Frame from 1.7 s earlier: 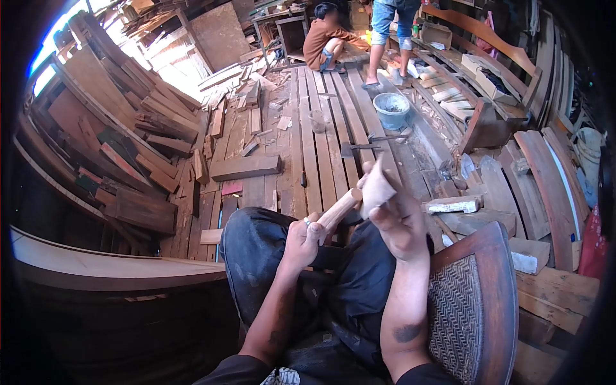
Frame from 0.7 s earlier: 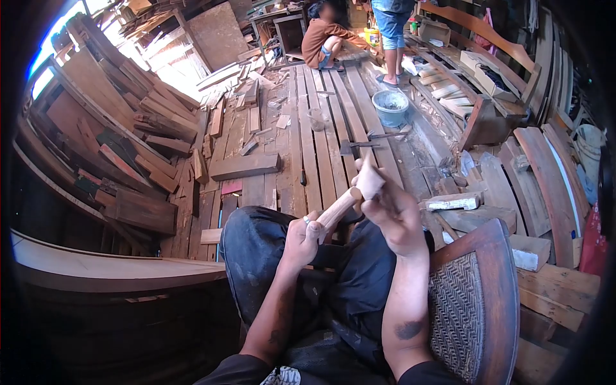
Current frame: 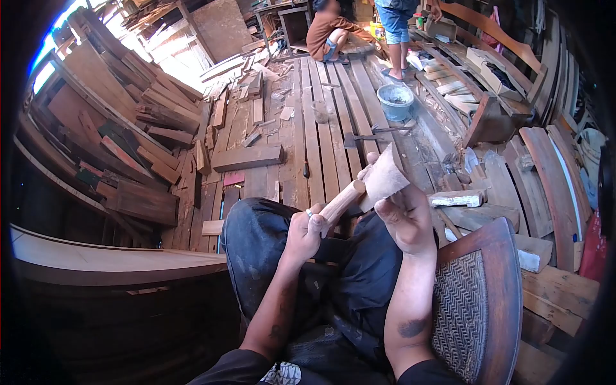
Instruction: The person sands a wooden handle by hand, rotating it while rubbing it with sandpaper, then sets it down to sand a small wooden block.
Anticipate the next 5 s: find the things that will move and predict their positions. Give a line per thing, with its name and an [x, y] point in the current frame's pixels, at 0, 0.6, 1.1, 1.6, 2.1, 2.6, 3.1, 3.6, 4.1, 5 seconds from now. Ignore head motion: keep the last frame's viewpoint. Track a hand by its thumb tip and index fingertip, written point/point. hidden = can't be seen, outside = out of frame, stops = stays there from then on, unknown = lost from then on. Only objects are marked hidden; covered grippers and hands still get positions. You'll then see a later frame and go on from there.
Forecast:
piece of sandpaper: [384, 178] [383, 180] [382, 179] [354, 184] [376, 193] [380, 180] [364, 179] [345, 186] [401, 166] [446, 166]
left hand: [317, 213]/[320, 229] [315, 214]/[326, 223] [315, 215]/[320, 230] [309, 212]/[323, 228] [310, 211]/[324, 229] [311, 211]/[323, 228] [309, 207]/[327, 220] [322, 188]/[333, 170] [311, 175]/[319, 170] [336, 211]/[338, 213]
right hand: [372, 204]/[373, 157] [370, 206]/[370, 158] [373, 205]/[371, 157] [354, 214]/[349, 173] [368, 222]/[362, 167] [369, 210]/[366, 162] [354, 209]/[350, 168] [339, 211]/[332, 180] [404, 178]/[400, 150] [452, 174]/[447, 154]

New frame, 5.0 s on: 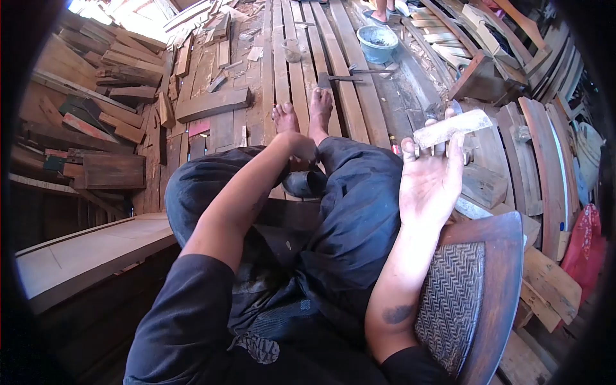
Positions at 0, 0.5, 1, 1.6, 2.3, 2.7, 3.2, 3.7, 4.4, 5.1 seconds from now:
wooden handle: hidden hidden [308, 140] [224, 214] [264, 207] [272, 205] [297, 243] [185, 151] [228, 120] [218, 142]
piece of sandpaper: [452, 128] [454, 133] [429, 127] [344, 131] [298, 143] [300, 147] [318, 211] [206, 79] [250, 78] [264, 93]
left hand: [306, 161]/[309, 163] [319, 171]/[316, 170] [314, 129]/[309, 125] [191, 100]/[236, 96] [281, 165]/[288, 141] [279, 177]/[290, 164] [308, 236]/[316, 226] [182, 119]/[211, 113] [248, 96]/[257, 103] [249, 126]/[255, 127]
right hand: [462, 141]/[454, 113] [466, 145]/[455, 118] [434, 135]/[430, 112] [335, 162]/[348, 118] [292, 168]/[301, 128] [301, 174]/[301, 137] [317, 239]/[315, 204] [210, 136]/[216, 105] [259, 105]/[251, 49] [264, 109]/[263, 72]

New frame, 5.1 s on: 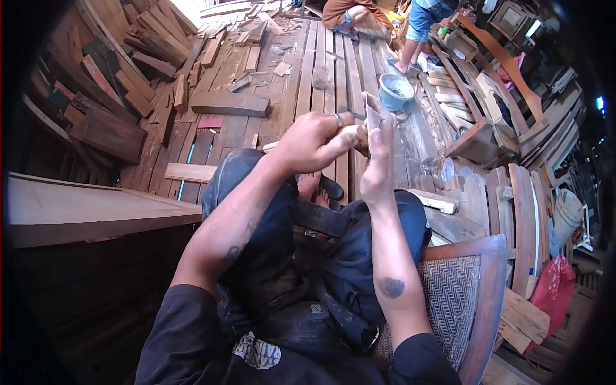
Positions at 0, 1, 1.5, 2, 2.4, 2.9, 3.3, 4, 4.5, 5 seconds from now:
wooden handle: [313, 139] [297, 137] [292, 136] stops
piece of sandpaper: [372, 117] [348, 122] [348, 122] [349, 123] [352, 128] [352, 137] stops
left hand: [353, 136]/[347, 138] [336, 132]/[325, 133] [335, 133]/[326, 130] [333, 135]/[317, 134] [336, 138]/[325, 133] [333, 140]/[324, 133] [333, 142]/[325, 135] [332, 140]/[324, 135] [333, 143]/[324, 139] [332, 142]/[321, 140]
right hand: [378, 129]/[369, 100] [352, 132]/[351, 119] [350, 131]/[349, 115] [350, 131]/[346, 110] [360, 132]/[353, 106] [357, 140]/[351, 115] [351, 137]/[349, 120] [348, 144]/[352, 123] [347, 146]/[351, 123] [345, 150]/[350, 125]

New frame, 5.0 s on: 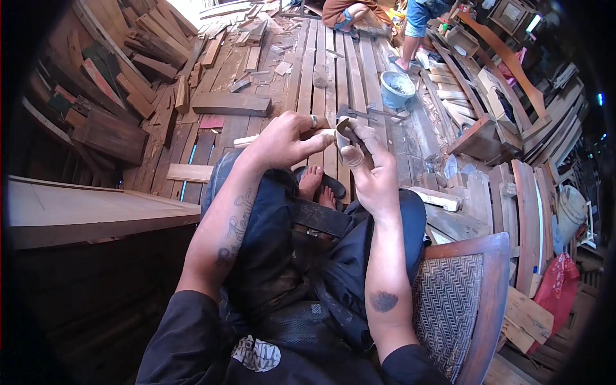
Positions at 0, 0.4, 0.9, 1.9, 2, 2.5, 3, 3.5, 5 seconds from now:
left hand: [329, 139]/[318, 138] [329, 141]/[319, 139] [330, 143]/[323, 137] [327, 141]/[317, 137] [327, 141]/[317, 136] [329, 145]/[322, 136] [331, 136]/[324, 130] [330, 135]/[324, 125] [331, 143]/[327, 130]
right hand: [341, 147]/[346, 121] [342, 144]/[347, 120] [342, 147]/[346, 124] [345, 141]/[347, 126] [344, 141]/[347, 126] [345, 141]/[346, 126] [347, 138]/[350, 123] [350, 132]/[356, 115] [349, 135]/[357, 114]

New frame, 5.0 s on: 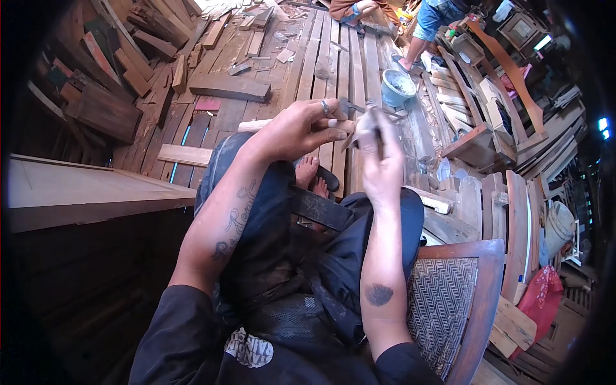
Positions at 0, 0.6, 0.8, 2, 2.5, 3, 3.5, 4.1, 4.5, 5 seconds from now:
piece of sandpaper: [362, 128] [359, 130] [360, 130] [370, 129] [375, 126] [373, 127] [372, 127] [360, 128] [368, 128] [371, 128]
right hand: [364, 129]/[372, 109] [367, 131]/[372, 110] [363, 133]/[366, 114] [368, 137]/[369, 112] [370, 135]/[374, 107] [376, 138]/[377, 106] [365, 136]/[372, 108] [358, 136]/[366, 111] [367, 135]/[372, 107] [376, 136]/[374, 107]

